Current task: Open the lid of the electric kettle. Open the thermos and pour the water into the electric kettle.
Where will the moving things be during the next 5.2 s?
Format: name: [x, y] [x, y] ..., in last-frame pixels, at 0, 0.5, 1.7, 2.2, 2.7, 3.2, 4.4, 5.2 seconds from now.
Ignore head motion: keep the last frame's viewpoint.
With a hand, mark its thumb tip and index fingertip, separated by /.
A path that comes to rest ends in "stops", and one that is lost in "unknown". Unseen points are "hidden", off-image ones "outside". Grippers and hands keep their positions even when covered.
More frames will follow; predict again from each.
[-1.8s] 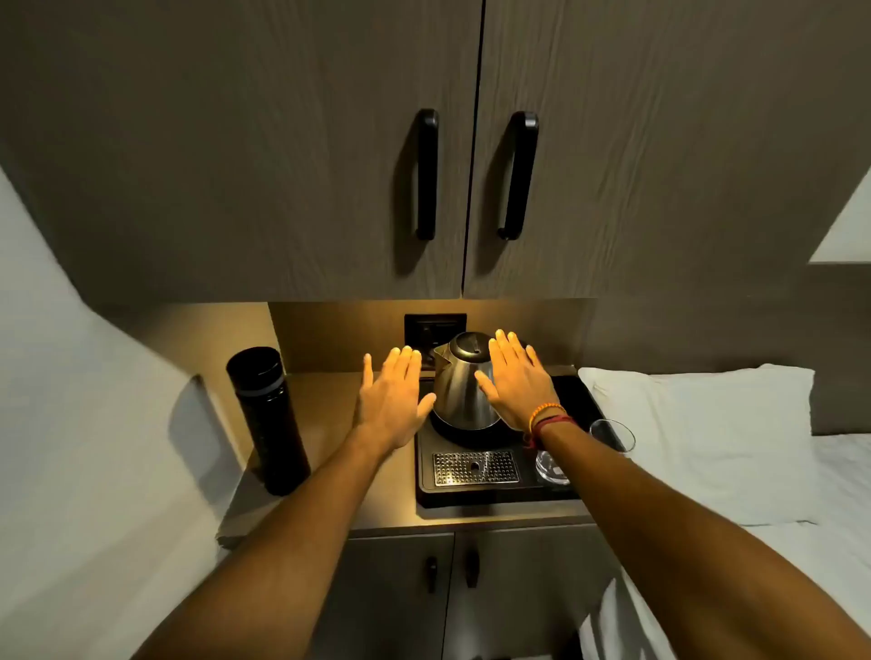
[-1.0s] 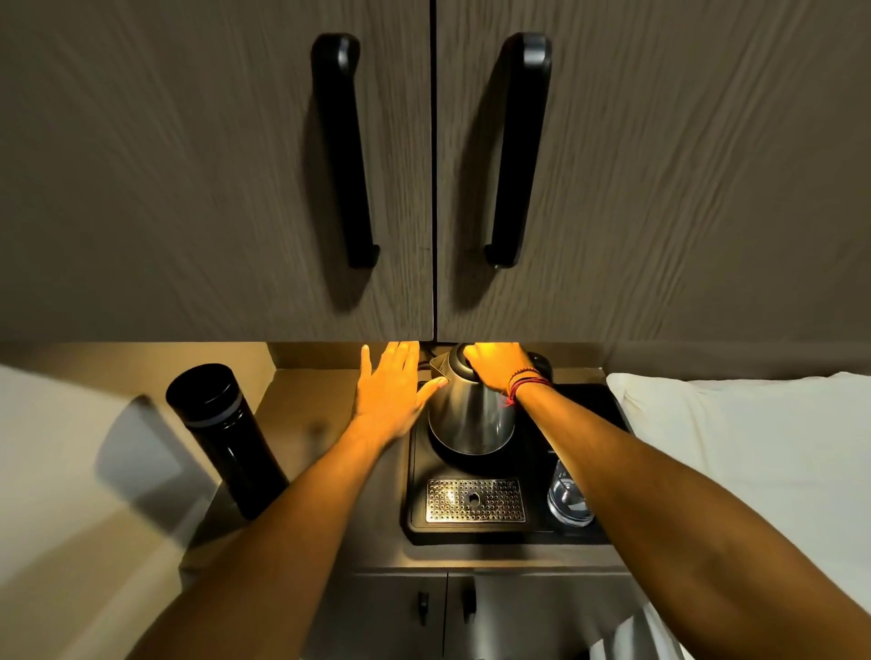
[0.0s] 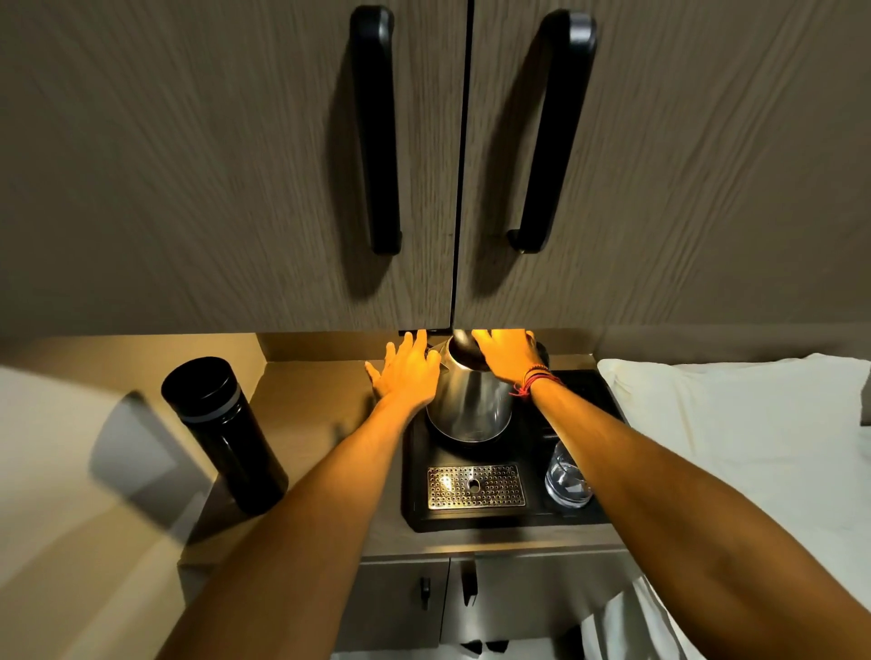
stainless steel electric kettle: [470, 392] [470, 391] [345, 413] [329, 427] stops
tall black thermos: [230, 440] [230, 440] [230, 440] [230, 445] [222, 453] [218, 461] [223, 458] [215, 463]
round black thermos cap: [200, 386] [200, 386] [200, 386] [201, 377] [201, 380] [216, 352] [328, 512] [328, 512]
left hand: [431, 351]/[420, 328] [425, 350]/[397, 344] [283, 351]/[253, 333] [265, 377]/[234, 343] [242, 398]/[205, 351] [259, 359]/[204, 319] [269, 446]/[205, 426] [278, 454]/[225, 415]
right hand: [483, 338]/[485, 344] [536, 352]/[532, 352] [389, 355]/[398, 379] [355, 356]/[366, 378] [356, 360]/[368, 331] [356, 360]/[373, 331] [357, 368]/[378, 340] [355, 368]/[375, 345]

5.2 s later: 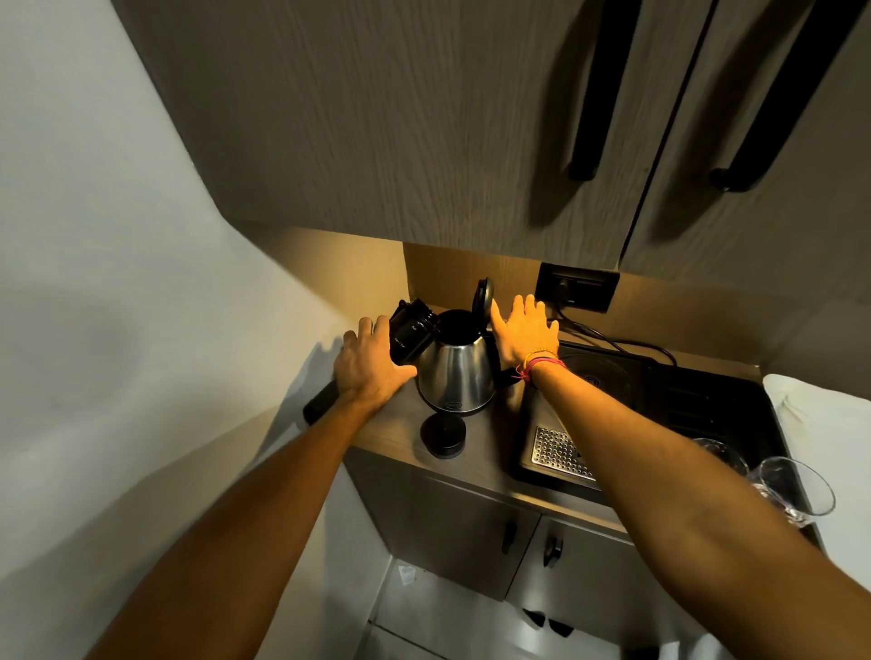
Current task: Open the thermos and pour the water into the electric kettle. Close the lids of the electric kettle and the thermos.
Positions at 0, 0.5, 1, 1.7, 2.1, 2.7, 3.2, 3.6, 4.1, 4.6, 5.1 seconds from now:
tall black thermos: [373, 361] [371, 353] [367, 346] [373, 348] [390, 351] [375, 362] [379, 351] stops
round black thermos cap: [442, 434] [442, 434] [442, 434] [442, 434] [442, 434] [442, 434] [446, 437] [452, 434] [405, 292] [371, 301] [367, 304]
left hand: [416, 371]/[382, 329] [412, 368]/[393, 315] [407, 364]/[390, 308] [416, 361]/[392, 309] [417, 348]/[383, 321] [403, 372]/[369, 351] [451, 418]/[432, 402] [466, 448]/[448, 410] [426, 309]/[390, 275] [393, 313]/[358, 287] [481, 358]/[464, 297]
right hand: [493, 315]/[514, 299] [494, 305]/[525, 299] [494, 305]/[526, 300] [493, 305]/[524, 302] [495, 316]/[513, 301] [468, 311]/[477, 319] [426, 327]/[437, 297] [431, 330]/[436, 302] [428, 336]/[430, 303] [441, 338]/[457, 304] [483, 347]/[495, 336]

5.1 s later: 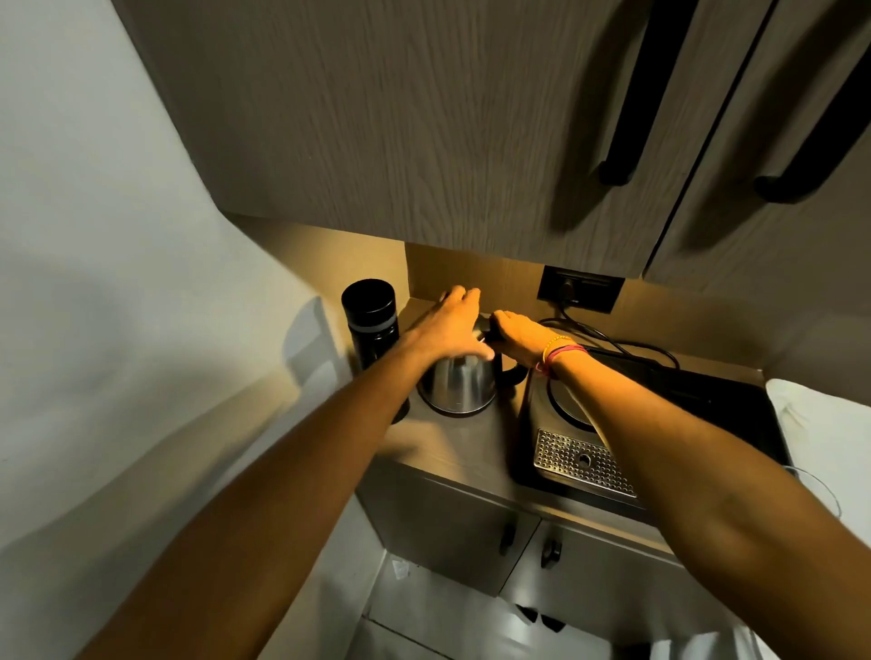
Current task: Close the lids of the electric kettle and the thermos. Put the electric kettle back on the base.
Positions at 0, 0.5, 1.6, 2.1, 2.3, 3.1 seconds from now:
stainless steel electric kettle: [460, 369] [476, 361] [618, 360] [613, 373] stops
left hand: [486, 360]/[469, 296] [482, 375]/[465, 315] [636, 377]/[623, 302] [630, 382]/[620, 308] [630, 379]/[617, 294] [605, 386]/[615, 305]
right hand: [487, 348]/[499, 337] [512, 333]/[516, 330] [671, 337]/[675, 329] [665, 348]/[669, 340] [674, 356]/[697, 319] [692, 386]/[709, 338]

